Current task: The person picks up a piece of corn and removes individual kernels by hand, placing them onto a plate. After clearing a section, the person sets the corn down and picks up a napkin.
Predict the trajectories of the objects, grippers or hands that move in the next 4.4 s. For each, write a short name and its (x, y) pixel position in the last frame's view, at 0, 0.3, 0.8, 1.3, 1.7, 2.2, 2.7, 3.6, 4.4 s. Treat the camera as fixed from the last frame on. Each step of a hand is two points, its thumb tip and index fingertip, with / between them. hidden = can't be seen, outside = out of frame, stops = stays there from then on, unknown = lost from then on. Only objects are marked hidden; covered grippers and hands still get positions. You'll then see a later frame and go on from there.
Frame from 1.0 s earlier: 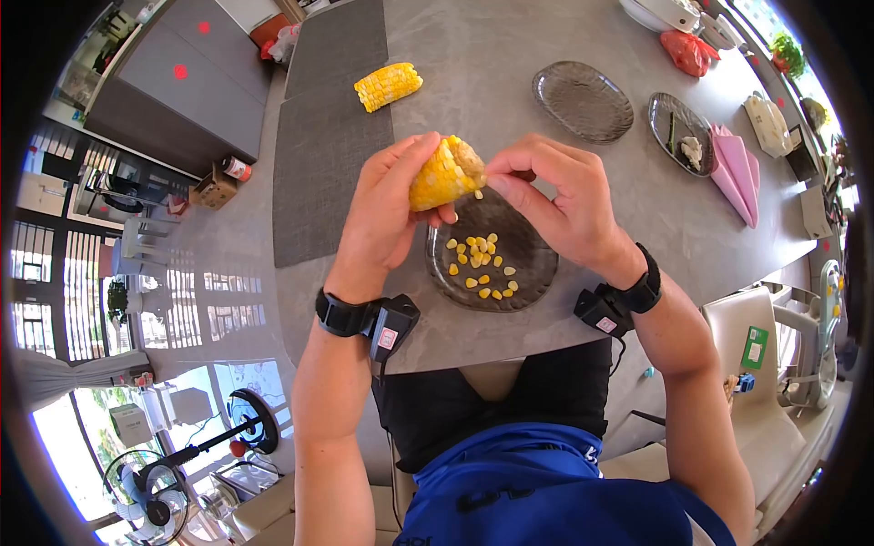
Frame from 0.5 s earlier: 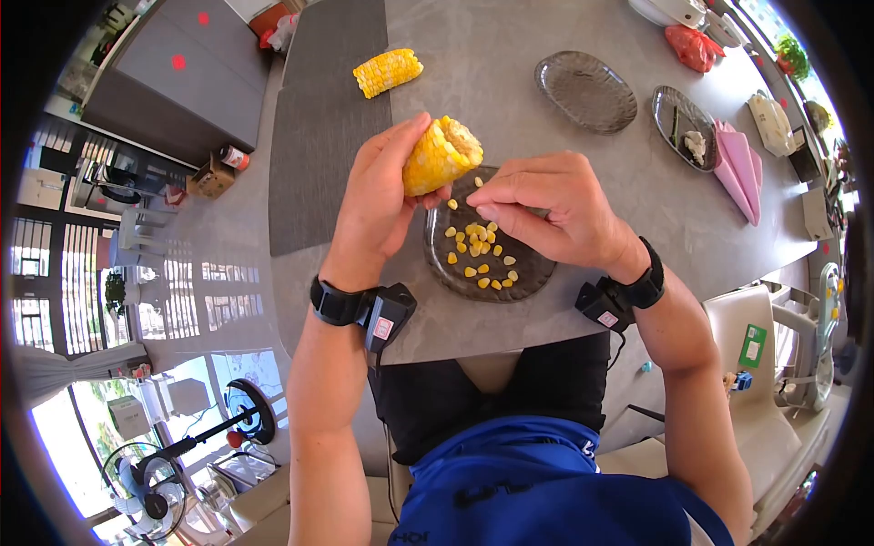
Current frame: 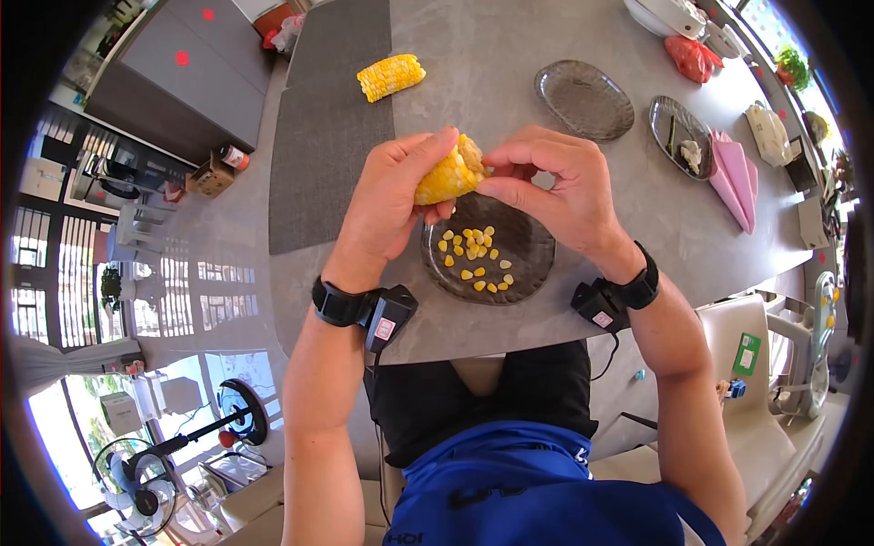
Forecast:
partly shelled corn cob piece: (449, 171) (450, 174) (455, 172) (438, 162) (444, 169) (450, 177) (450, 179) (431, 165) (450, 184)
left hand: (447, 128)/(467, 161) (450, 131)/(469, 169) (449, 126)/(472, 163) (413, 110)/(453, 145) (421, 120)/(469, 148) (446, 129)/(474, 161) (448, 130)/(470, 170) (410, 110)/(456, 148) (446, 131)/(471, 176)
right hand: (490, 186)/(491, 165) (494, 178)/(489, 167) (496, 182)/(501, 178) (478, 236)/(478, 228) (490, 187)/(488, 154) (495, 184)/(489, 170) (492, 188)/(488, 172) (476, 241)/(475, 227) (498, 190)/(492, 180)

